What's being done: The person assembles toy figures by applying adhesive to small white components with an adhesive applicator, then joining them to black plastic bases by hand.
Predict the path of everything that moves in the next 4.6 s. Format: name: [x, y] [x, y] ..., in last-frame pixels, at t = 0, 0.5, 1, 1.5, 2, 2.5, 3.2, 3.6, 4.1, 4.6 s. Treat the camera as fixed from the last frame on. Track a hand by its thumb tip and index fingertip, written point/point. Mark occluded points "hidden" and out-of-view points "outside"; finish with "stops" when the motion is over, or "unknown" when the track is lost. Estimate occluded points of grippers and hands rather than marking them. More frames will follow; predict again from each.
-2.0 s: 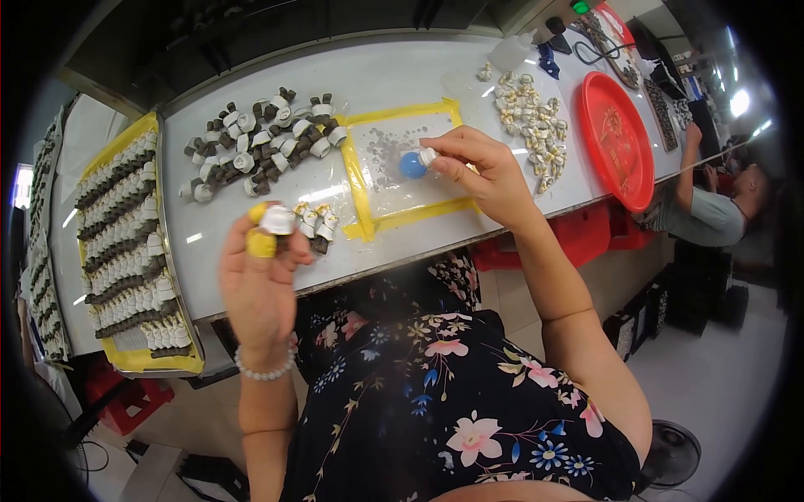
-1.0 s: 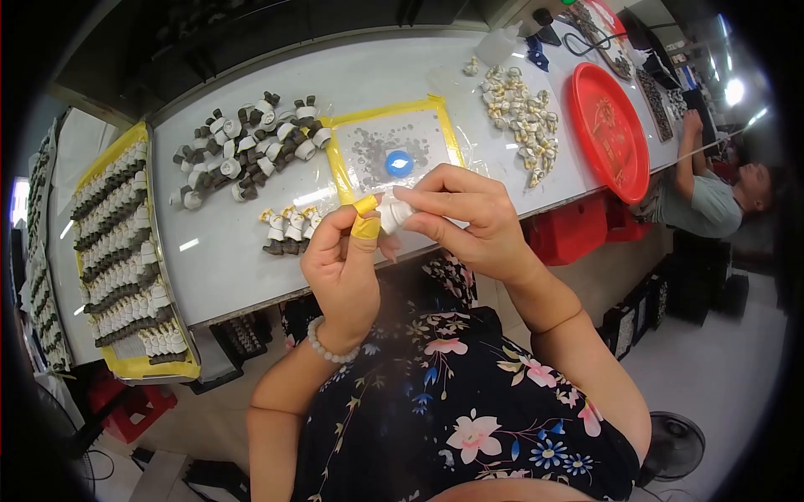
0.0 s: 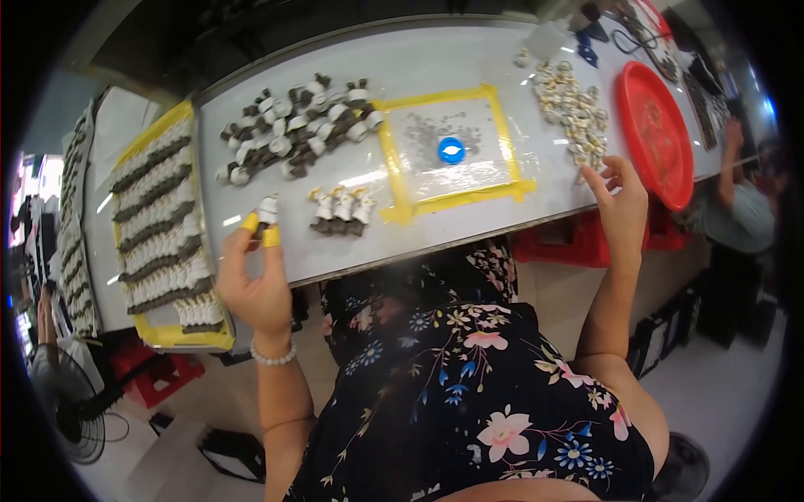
black and white figure base: [265, 221] [305, 223] stops
white and gold figure torso: [269, 205] [305, 207] stops
black and white figure base: hidden hidden [281, 174] [278, 185] [368, 198] [419, 196] [348, 210] [278, 225] [289, 226] [291, 225]
white and gold figure torso: [585, 174] [572, 161] [461, 149] [456, 147] [460, 145] [446, 185] [365, 195] [278, 208] [285, 207] [288, 209]
left hand: [270, 234]/[255, 218] [298, 234]/[290, 219] [286, 187]/[276, 166] [281, 202]/[264, 178] [361, 219]/[350, 182] [413, 217]/[405, 183] [341, 228]/[322, 199] [279, 247]/[265, 230] [289, 250]/[274, 229] [292, 247]/[279, 228]
right hand: [587, 171]/[603, 164] [575, 171]/[580, 155] [469, 159]/[461, 141] [467, 150]/[459, 135] [470, 158]/[459, 134] [460, 200]/[447, 167] [438, 216]/[420, 191] [501, 489]/outside [540, 463]/outside [555, 403]/[528, 431]

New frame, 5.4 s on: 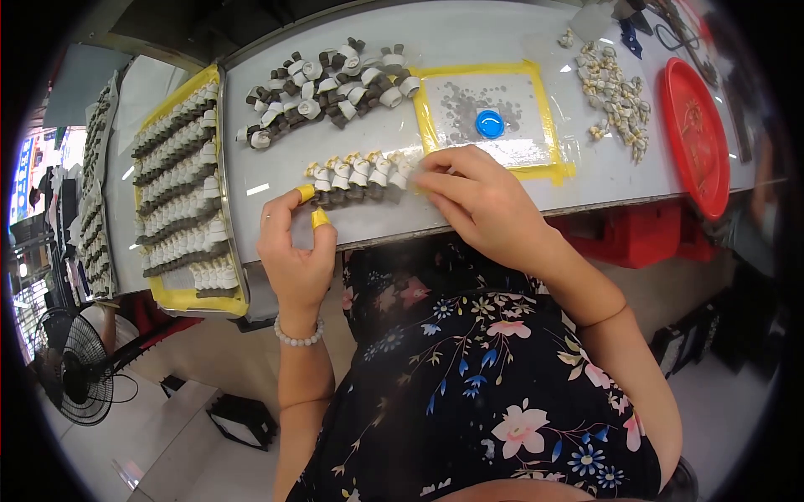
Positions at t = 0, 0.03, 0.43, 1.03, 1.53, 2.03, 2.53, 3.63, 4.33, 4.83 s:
row of assembled toy figures: [378, 177] [378, 177] [374, 171] [364, 178] [351, 171] [353, 168] [340, 171] [185, 283] stops
left hand: [322, 220]/[303, 194] [326, 220]/[302, 192] [391, 205]/[328, 167] [407, 194]/[351, 159] [377, 197]/[331, 157] [372, 195]/[331, 160] [371, 192]/[323, 155] [200, 285]/[174, 276] [179, 291]/[165, 283] [266, 182]/[243, 145]
right hand: [440, 196]/[423, 177] [438, 197]/[421, 178] [433, 201]/[414, 183] [474, 198]/[461, 181] [486, 199]/[473, 183] [486, 199]/[473, 184] [487, 195]/[476, 183] [493, 189]/[482, 176] [492, 188]/[481, 175] [527, 182]/[518, 168]

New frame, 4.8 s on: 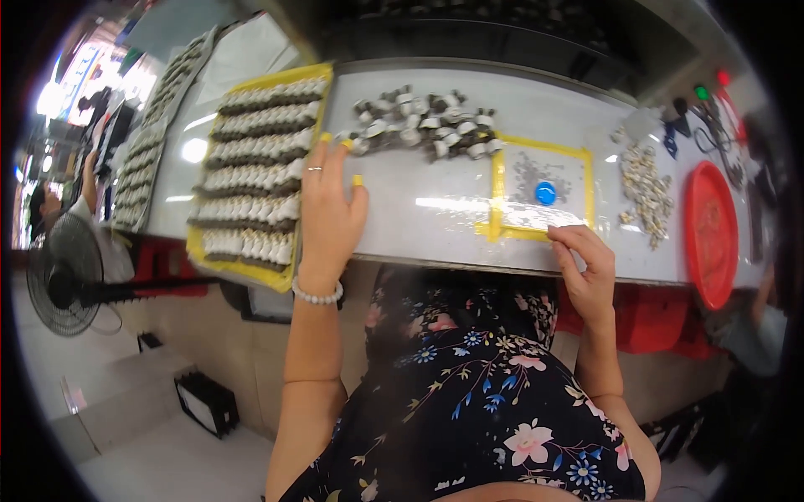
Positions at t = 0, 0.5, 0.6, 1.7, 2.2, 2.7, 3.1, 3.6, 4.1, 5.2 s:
black and white figure base: hidden [357, 177] [349, 187] [377, 189] [403, 195] [400, 200] [404, 191] [431, 210] [395, 211] [422, 221]
black and white figure base: hidden [408, 170] [408, 170] [408, 170] [408, 170] [417, 186] [429, 183] [459, 196] hidden [461, 202]
white and gold figure torso: hidden [658, 220] [635, 214] [583, 219] [578, 218] [575, 216] [577, 214] [580, 215] [580, 215] [555, 194]
left hand: [347, 184]/[339, 145] [370, 187]/[365, 165] [364, 193]/[354, 173] [388, 197]/[380, 175] [412, 205]/[401, 182] [414, 201]/[398, 184] [404, 202]/[405, 179] [429, 224]/[425, 193] [398, 219]/[394, 196] [413, 235]/[418, 210]
right hand: [561, 244]/[556, 231] [654, 225]/[660, 209] [634, 224]/[638, 206] [580, 229]/[579, 213] [575, 229]/[585, 214] [576, 226]/[581, 211] [575, 225]/[584, 202] [452, 218]/[450, 186] [444, 201]/[437, 178] [560, 205]/[560, 185]

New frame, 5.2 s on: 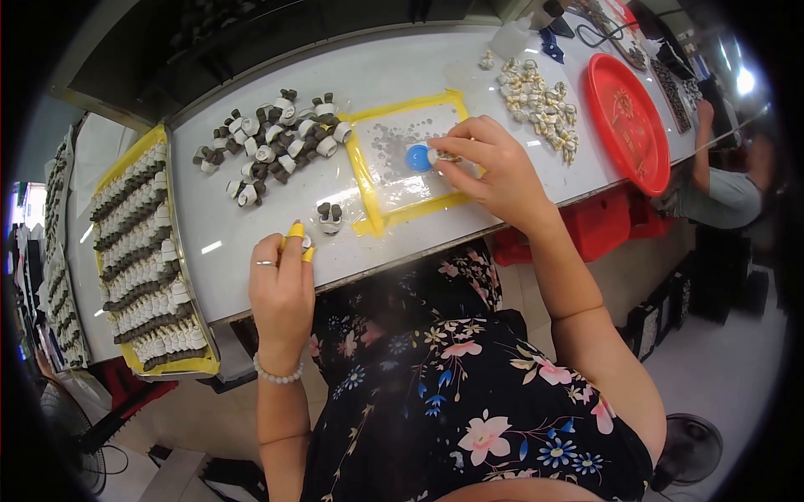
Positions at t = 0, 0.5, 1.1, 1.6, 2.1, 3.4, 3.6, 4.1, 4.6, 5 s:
black and white figure base: [305, 243] [305, 247] [398, 203] [398, 206] [376, 235] [283, 234] stops
black and white figure base: [329, 217] [329, 217] [329, 217] [329, 217] [329, 217] [399, 222] [401, 207] [396, 199] stops
white and gold figure torso: [436, 156] [426, 157] [434, 159] [416, 195] [394, 225] [291, 215] stops
white and gold figure torso: hidden hidden hidden hidden hidden [467, 158] [459, 166] [465, 177] [427, 154] [427, 155]
left hand: [305, 261]/[297, 234] [314, 263]/[300, 237] [398, 223]/[386, 193] [393, 224]/[386, 197] [366, 253]/[353, 228] [405, 243]/[397, 201] [399, 219]/[390, 192] [389, 216]/[382, 184] [387, 211]/[382, 184] [392, 216]/[382, 185]
right hand: [448, 163]/[440, 142] [437, 161]/[426, 147] [441, 170]/[431, 148] [430, 207]/[415, 180] [459, 189]/[451, 167] [464, 169]/[462, 149] [466, 173]/[461, 149] [475, 189]/[476, 177] [445, 163]/[432, 146] [445, 162]/[429, 151]

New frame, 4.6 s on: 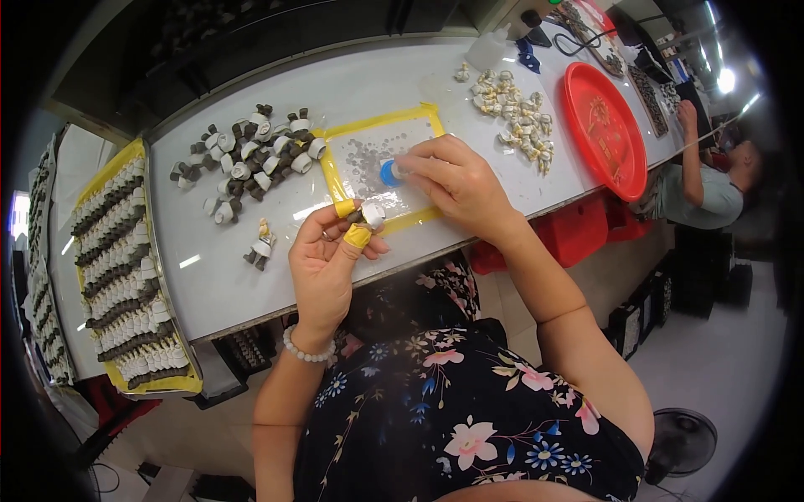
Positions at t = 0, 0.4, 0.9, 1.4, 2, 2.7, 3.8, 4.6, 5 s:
black and white figure base: [258, 255] [258, 255] [258, 255] [258, 255] [258, 255] [258, 255] [283, 277] [126, 374] [127, 374]
black and white figure base: [368, 215] [371, 216] [367, 213] [366, 215] [381, 238] [259, 241] [268, 276] [120, 377] [121, 379]
white and gold figure torso: [265, 235] [265, 235] [265, 235] [265, 235] [265, 235] [265, 235] [285, 259] [120, 363] [121, 364]
white and gold figure torso: [400, 169] [400, 170] [405, 165] [385, 204] [395, 226] [259, 222] [271, 256] [116, 366] [116, 367]
left hand: [360, 229]/[355, 201] [365, 233]/[355, 202] [362, 230]/[353, 203] [361, 233]/[354, 206] [377, 259]/[365, 240] [259, 268]/[250, 248] [289, 284]/[260, 258] [124, 374]/[114, 374] [124, 376]/[115, 376]
right hand: [418, 178]/[404, 162] [418, 177]/[401, 166] [416, 174]/[404, 154] [402, 208]/[388, 186] [417, 225]/[400, 208] [445, 197]/[437, 176] [440, 194]/[430, 177] [456, 187]/[445, 171] [456, 187]/[445, 171]

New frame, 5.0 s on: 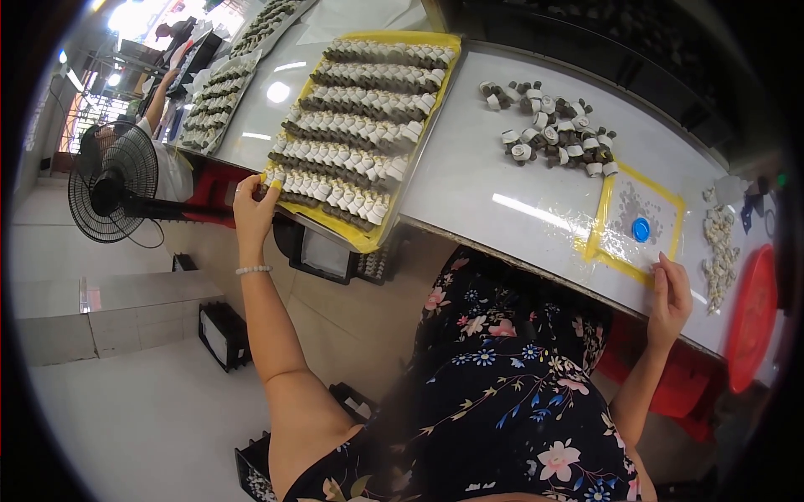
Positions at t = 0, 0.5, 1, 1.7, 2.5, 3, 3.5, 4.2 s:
black and white figure base: hidden hidden hidden [502, 174] [526, 195] stops
translucent glue bottle: [729, 188] [729, 188] [729, 188] [729, 188] [737, 216] [667, 269] [670, 264] [673, 266]
left hand: [273, 186]/[262, 179] [267, 177]/[264, 176] [504, 173]/[505, 131] [504, 189]/[501, 165] [515, 211]/[521, 188] stops
right hand: [659, 273]/[660, 256] [660, 273]/[661, 257] [656, 271]/[658, 256] [718, 272]/[726, 260] [728, 217]/[726, 205] [660, 276]/[671, 263] stops

